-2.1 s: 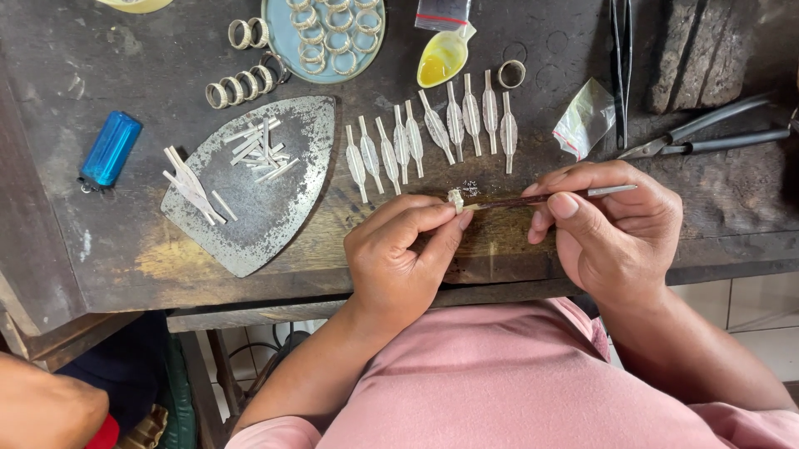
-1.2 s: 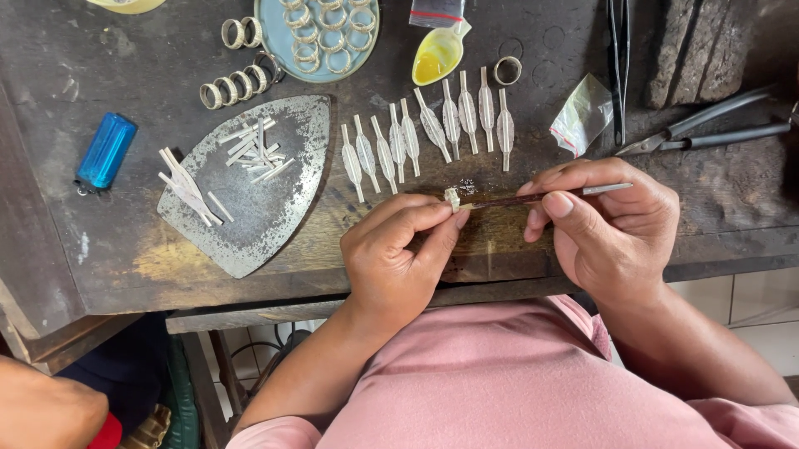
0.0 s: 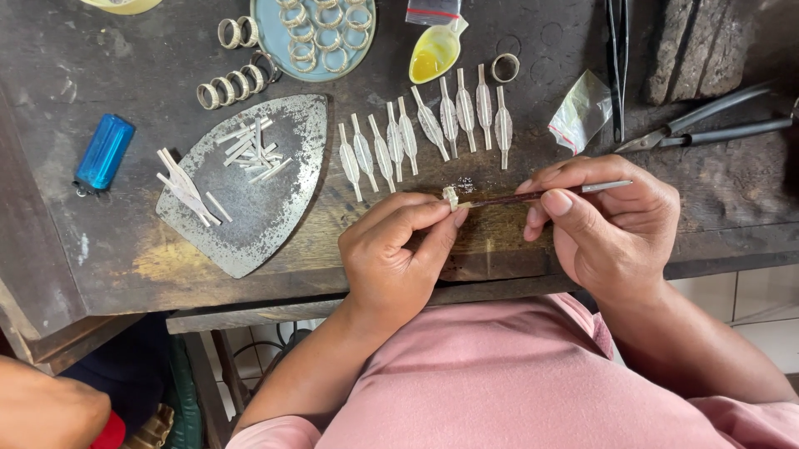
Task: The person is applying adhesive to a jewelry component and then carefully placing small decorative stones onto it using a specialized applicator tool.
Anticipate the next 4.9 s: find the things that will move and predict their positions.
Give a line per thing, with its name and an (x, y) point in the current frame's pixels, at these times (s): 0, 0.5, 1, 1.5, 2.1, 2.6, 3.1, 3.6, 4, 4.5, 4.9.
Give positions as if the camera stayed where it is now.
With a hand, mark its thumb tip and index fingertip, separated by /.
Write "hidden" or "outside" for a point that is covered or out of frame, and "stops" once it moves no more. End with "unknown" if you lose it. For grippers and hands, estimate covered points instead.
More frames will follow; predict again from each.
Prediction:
silver filigree ring: (451, 197) (450, 197) (450, 197) (455, 196) (455, 197) (455, 197) (456, 196) (432, 189) (441, 176) (442, 163) (443, 163)
thin brown applicator stick: (544, 195) (545, 195) (547, 194) (548, 193) (548, 195) (548, 195) (551, 194) (566, 62) outside outside outside
left hand: (462, 207)/(451, 212) (464, 207)/(450, 212) (462, 207)/(450, 210) (460, 208)/(452, 207) (459, 207)/(451, 208) (461, 207)/(450, 207) (462, 207)/(452, 207) (440, 204)/(433, 200) (448, 182)/(435, 180) (449, 165)/(440, 166) (451, 169)/(439, 163)
right hand: (551, 198)/(550, 186) (551, 197)/(551, 189) (554, 197)/(552, 188) (556, 196)/(554, 187) (554, 199)/(552, 187) (557, 200)/(554, 187) (560, 198)/(557, 186) (557, 60)/(552, 54) outside outside outside

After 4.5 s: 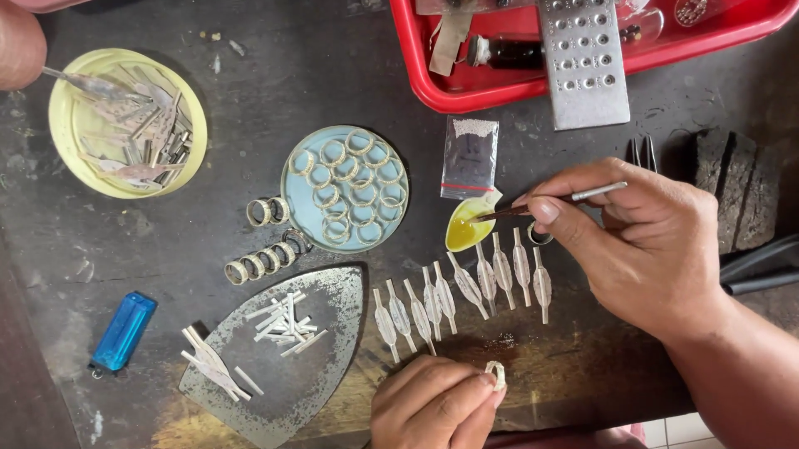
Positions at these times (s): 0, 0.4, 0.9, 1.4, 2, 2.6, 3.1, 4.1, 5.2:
silver filigree ring: (496, 374) (496, 376) (490, 408) (499, 427) (496, 430) (495, 434) (493, 430) stops
thin brown applicator stick: (547, 203) (551, 202) (558, 216) (664, 374) (595, 416) (587, 415) (632, 405) (613, 407) (592, 420)
left hand: (503, 375)/(494, 378) (504, 379)/(494, 380) (498, 420)/(489, 427) (507, 441)/(500, 436) (511, 441)/(495, 437) (515, 448)/(497, 441) (502, 442)/(493, 443) stops
right hand: (532, 202)/(533, 198) (537, 202)/(536, 200) (553, 206)/(550, 212) (657, 372)/(661, 363) (613, 427)/(608, 408) (602, 429)/(600, 404) (642, 416)/(631, 389) (623, 412)/(614, 393) (605, 431)/(596, 403)

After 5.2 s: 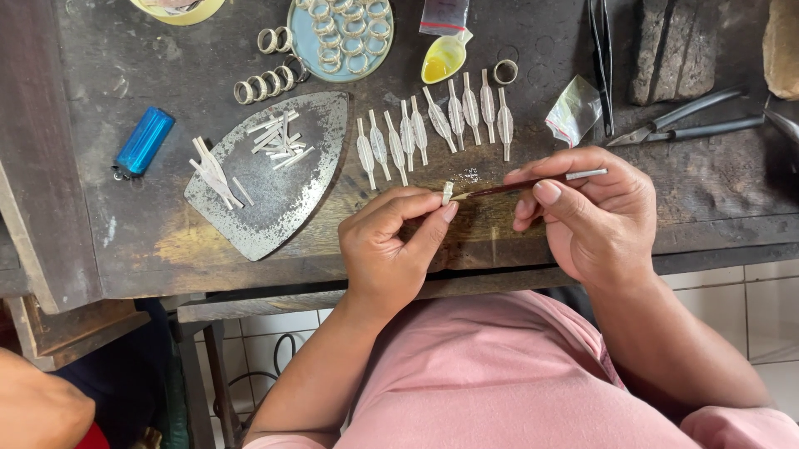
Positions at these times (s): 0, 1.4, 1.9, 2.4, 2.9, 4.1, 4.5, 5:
silver filigree ring: (447, 192) (454, 175) (454, 172) (458, 184) (452, 197) (448, 222) (445, 221) (444, 200)
thin brown applicator stick: (529, 185) (503, 4) (500, 8) (507, 23) (536, 29) (522, 191) (534, 187) (532, 178)
left hand: (453, 205)/(443, 203) (460, 184)/(449, 181) (458, 181)/(446, 176) (461, 196)/(452, 191) (446, 205)/(448, 192) (443, 211)/(451, 208) (437, 211)/(447, 209) (443, 205)/(438, 206)
right hand: (538, 186)/(534, 174) (495, 0)/(497, 2) (496, 3)/(498, 7) (510, 6)/(511, 18) (531, 8)/(536, 27) (532, 179)/(530, 183) (546, 175)/(544, 181) (531, 173)/(531, 169)

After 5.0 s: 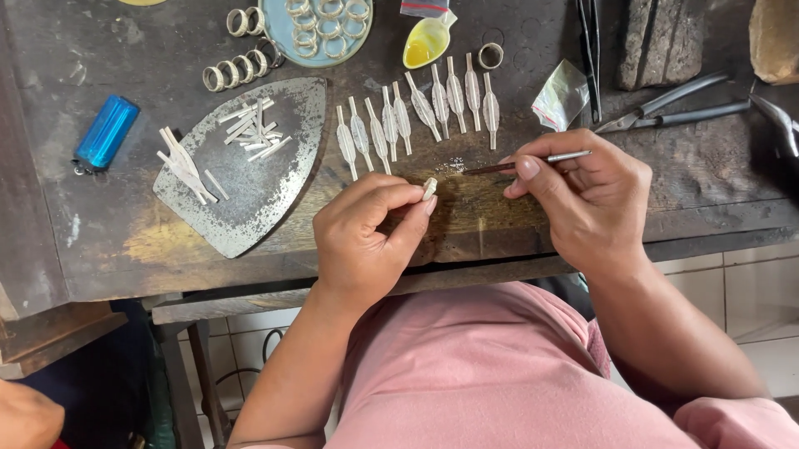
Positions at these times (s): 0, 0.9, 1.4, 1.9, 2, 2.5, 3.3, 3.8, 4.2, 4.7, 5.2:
thin brown applicator stick: (521, 163) (512, 174) stops
right hand: (520, 159)/(519, 154) (522, 175)/(516, 163) (518, 174)/(514, 163) (520, 175)/(513, 164) (518, 175)/(511, 164) (516, 176)/(513, 164) (519, 181)/(516, 165) stops

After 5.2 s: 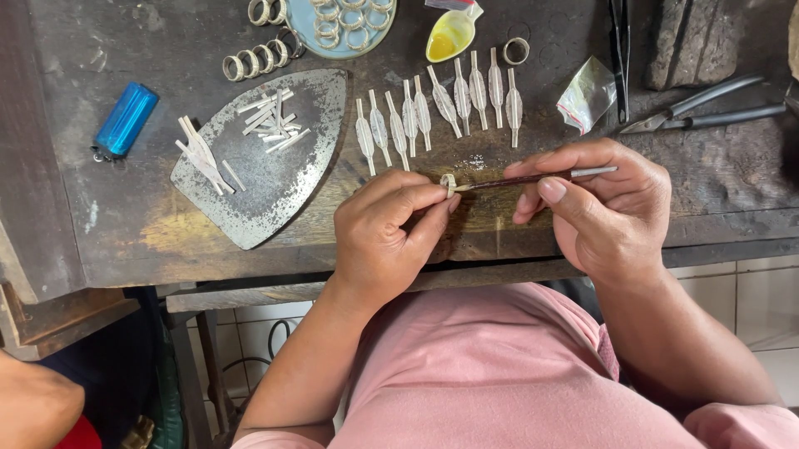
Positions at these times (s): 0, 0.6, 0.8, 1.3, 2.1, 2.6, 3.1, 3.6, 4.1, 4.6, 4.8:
silver filigree ring: (448, 183) (447, 184) (447, 183) (449, 184) (449, 183) (448, 184) (448, 184) (446, 181) (434, 161) (436, 151) (436, 149)
thin brown applicator stick: (536, 178) (534, 179) (537, 178) (535, 178) (535, 181) (535, 182) (536, 182) (573, 117) outside outside outside
left hand: (454, 193)/(447, 196) (454, 193)/(447, 197) (454, 193)/(447, 197) (453, 193)/(447, 197) (452, 193)/(448, 196) (454, 194)/(447, 196) (454, 193)/(447, 197) (453, 192)/(444, 200) (442, 169)/(431, 169) (446, 156)/(434, 156) (445, 155)/(433, 154)
right hand: (543, 186)/(541, 168) (541, 184)/(541, 168) (542, 185)/(541, 166) (541, 185)/(538, 167) (541, 191)/(538, 170) (542, 191)/(539, 170) (542, 190)/(540, 170) (580, 123)/(574, 105) outside outside outside

